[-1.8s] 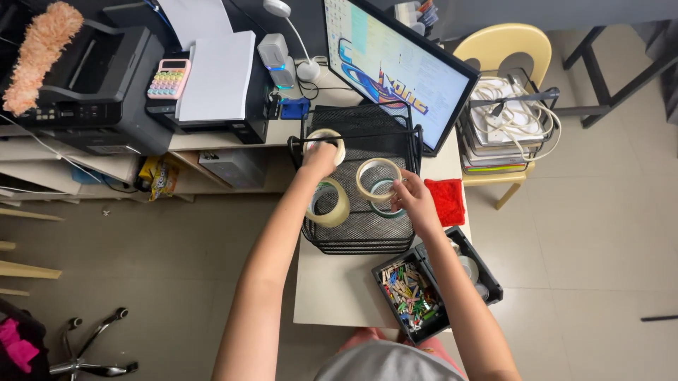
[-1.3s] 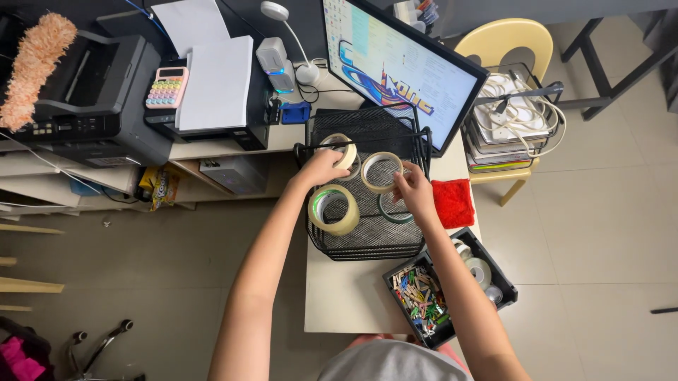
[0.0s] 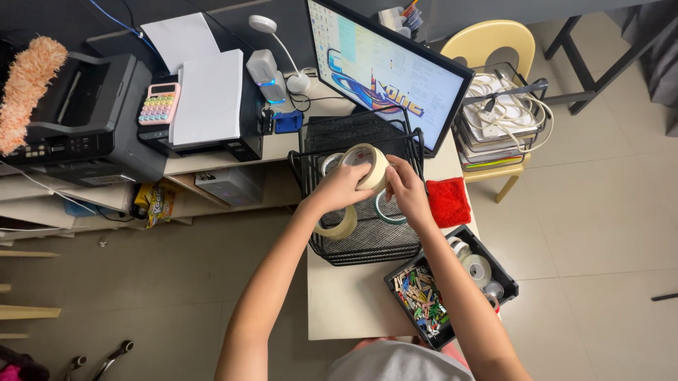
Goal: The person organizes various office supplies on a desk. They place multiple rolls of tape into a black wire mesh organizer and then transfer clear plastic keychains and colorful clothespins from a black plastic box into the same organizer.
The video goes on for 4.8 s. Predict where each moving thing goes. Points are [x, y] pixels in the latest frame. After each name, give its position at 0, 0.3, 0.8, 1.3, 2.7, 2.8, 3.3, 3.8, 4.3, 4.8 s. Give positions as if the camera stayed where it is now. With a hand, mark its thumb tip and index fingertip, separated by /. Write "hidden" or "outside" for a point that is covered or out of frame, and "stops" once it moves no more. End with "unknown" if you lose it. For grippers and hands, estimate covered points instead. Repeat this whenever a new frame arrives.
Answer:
wide cream masking tape roll: [364, 167] [368, 169] [370, 177] [359, 174] [322, 165] [319, 165] [329, 166] [336, 163] [328, 162] [326, 161]
narrow cream masking tape roll: [381, 176] [385, 176] [394, 186] [383, 177] [366, 158] [359, 154] [391, 153] stops
left hand: [375, 192]/[370, 175] [372, 194]/[371, 176] [376, 200]/[381, 180] [371, 203]/[374, 168] [338, 186]/[335, 166] [334, 187]/[328, 167] [342, 188]/[338, 175] [339, 174]/[342, 171] [333, 174]/[334, 170] [337, 178]/[333, 167]
right hand: [388, 168]/[386, 158] [384, 170]/[384, 153] [386, 184]/[390, 161] [394, 167]/[390, 171] [362, 176]/[360, 171] [357, 173]/[353, 169] [383, 171]/[383, 167] stops

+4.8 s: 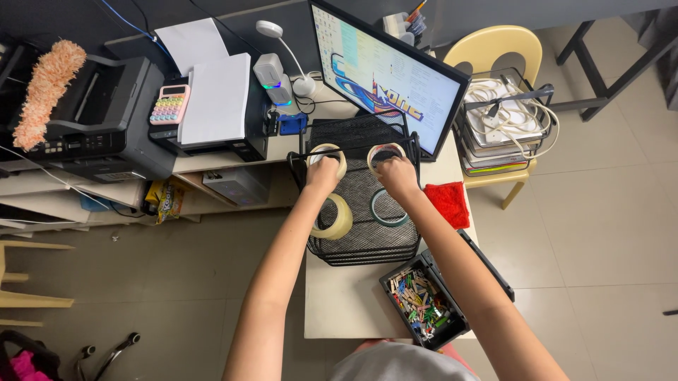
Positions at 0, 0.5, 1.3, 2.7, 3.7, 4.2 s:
narrow cream masking tape roll: [386, 160] [360, 165] [336, 166] [316, 151] stops
white tape roll: hidden hidden hidden [445, 250] [435, 239] [365, 181]
clear tape roll: [472, 270] [472, 270] [472, 270] [472, 270] [473, 251] [428, 215]
left hand: [336, 180]/[333, 169] [349, 178]/[341, 152] [326, 164]/[319, 168] [446, 248]/[447, 230] [447, 246]/[451, 240] [381, 194]/[378, 189]
right hand: [380, 176]/[382, 174] [367, 166]/[364, 168] [347, 166]/[346, 159] [457, 232]/[455, 227] [473, 266]/[466, 259] [432, 235]/[426, 224]

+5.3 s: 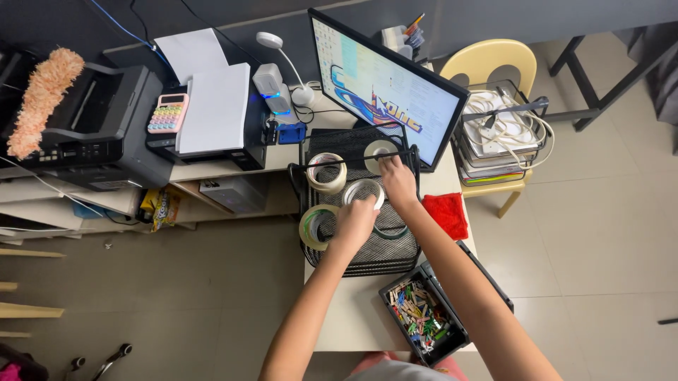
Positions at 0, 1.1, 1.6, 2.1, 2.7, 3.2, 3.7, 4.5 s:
white tape roll: [363, 196] [367, 183] [367, 177] stops
clear tape roll: [380, 157] [370, 144] stops
thin teal tape roll: hidden hidden hidden [467, 294] [405, 223] [392, 220] stops
small red tape roll: [481, 319] [481, 319] [481, 319] [481, 319] [480, 316] [474, 259] [377, 242] [365, 241]
left hand: [380, 211]/[373, 207] [399, 201]/[391, 190] [462, 286]/[461, 280] [461, 288]/[459, 272] [402, 220]/[402, 208] [384, 214]/[374, 204] [366, 249]/[357, 237] [421, 295]/[423, 289]
right hand: [386, 174]/[381, 159] [428, 226]/[427, 207] [466, 288]/[459, 265] [472, 281]/[468, 273] [486, 324]/[483, 314] [475, 279]/[480, 262] [393, 261]/[391, 250] [482, 281]/[478, 268]

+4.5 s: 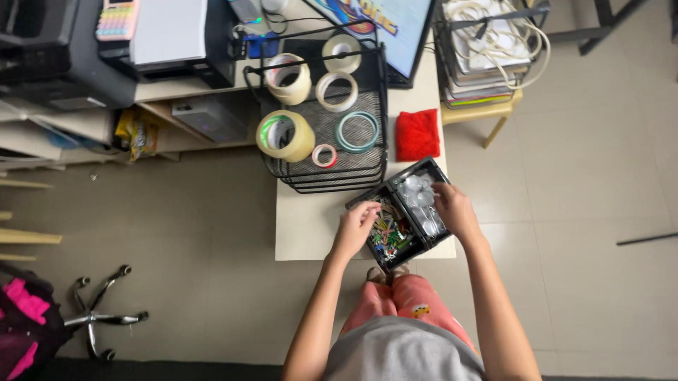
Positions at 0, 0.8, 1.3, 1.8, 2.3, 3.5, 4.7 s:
left hand: [373, 208]/[377, 203] [434, 207]/[417, 188] [427, 193]/[403, 187] [424, 194]/[398, 200] [413, 191]/[409, 193] [429, 189]/[403, 189] [421, 190]/[420, 189]
right hand: [436, 198]/[434, 186] [433, 232]/[435, 202] [450, 220]/[442, 195] [429, 209]/[431, 190] [427, 206]/[422, 193] [459, 212]/[434, 193] [454, 217]/[442, 210]

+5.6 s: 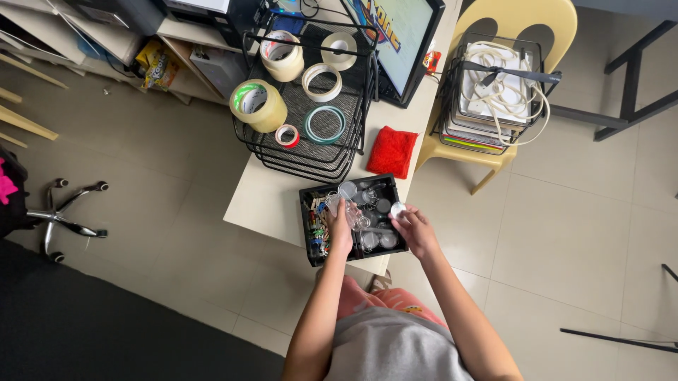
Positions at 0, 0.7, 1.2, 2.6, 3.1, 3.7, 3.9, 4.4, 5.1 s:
wide cream masking tape roll: [285, 64] [285, 64] [285, 64] [285, 64] [283, 76] [290, 56] [282, 56] [244, 23] [244, 23]
narrow cream masking tape roll: [280, 51] [280, 51] [280, 51] [280, 51] [280, 64] [290, 45] [283, 45] [250, 17] [250, 17]
large yellowish packing tape roll: [258, 105] [258, 105] [258, 105] [258, 105] [258, 105] [258, 105] [258, 105] [255, 117] [260, 67]
bunch of clear plastic keychains: [347, 207] [364, 215] [376, 216] [281, 177] [264, 156] [248, 153] [244, 153] [240, 155] [264, 121]
left hand: [343, 199]/[346, 198] [357, 207]/[362, 206] [376, 213]/[371, 210] [267, 162]/[285, 162] [251, 140]/[269, 140] [234, 138]/[251, 136] [231, 137]/[249, 136] [226, 142]/[239, 141] [259, 107]/[269, 107]
right hand: [406, 211]/[402, 207] [389, 215]/[381, 217] [393, 200]/[379, 199] [308, 112]/[304, 99] [293, 102]/[289, 95] [301, 94]/[286, 77] [295, 92]/[283, 80] [268, 144]/[256, 124] [281, 107]/[275, 75]

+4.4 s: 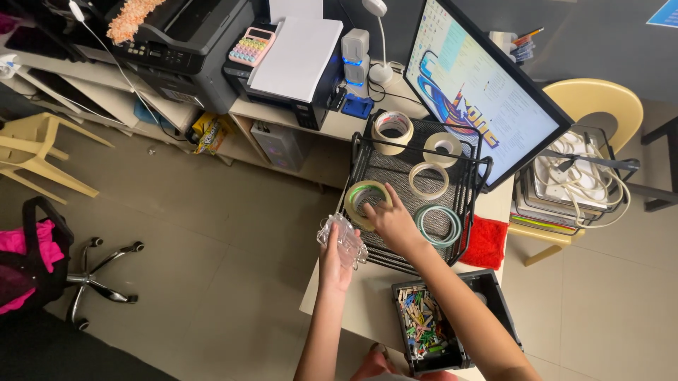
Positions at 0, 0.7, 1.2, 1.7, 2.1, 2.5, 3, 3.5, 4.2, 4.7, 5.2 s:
large yellowish packing tape roll: [368, 203] [387, 159] stops
white tape roll: [428, 180] [428, 180] [426, 171] [440, 169] [420, 164] stops
thin teal tape roll: [436, 226] [436, 226] [436, 226] [436, 226] [436, 226] [436, 226] [425, 202] [430, 187] [440, 200] stops
thin teal tape roll: [438, 224] [438, 224] [438, 224] [438, 224] [438, 224] [438, 224] [425, 200] [430, 184] [440, 198] stops
small red tape roll: [398, 229] [398, 229] [398, 229] [398, 229] [398, 229] [398, 229] [398, 229] [398, 229] [398, 229] [431, 196] [449, 145]
bunch of clear plastic keychains: [343, 239] [370, 205] [369, 205] [370, 207] [373, 207] [370, 204] [370, 206] [363, 208] [362, 207] [366, 207] [375, 207]
left hand: [332, 227]/[339, 222] [368, 192]/[374, 190] [368, 190]/[373, 189] [368, 192]/[373, 191] [371, 193]/[377, 191] [369, 191]/[374, 189] [367, 190]/[373, 188] [359, 193]/[365, 193] [358, 195]/[364, 192] [363, 194]/[368, 191] [374, 193]/[379, 190]
right hand: [375, 229]/[366, 210] [393, 194]/[392, 164] [419, 159]/[437, 144] [431, 182]/[434, 185] [417, 181]/[416, 180] [437, 198]/[432, 181] [438, 191]/[443, 191] [442, 180]/[446, 176] [423, 205]/[417, 187] [425, 203]/[430, 194] [450, 157]/[454, 146]

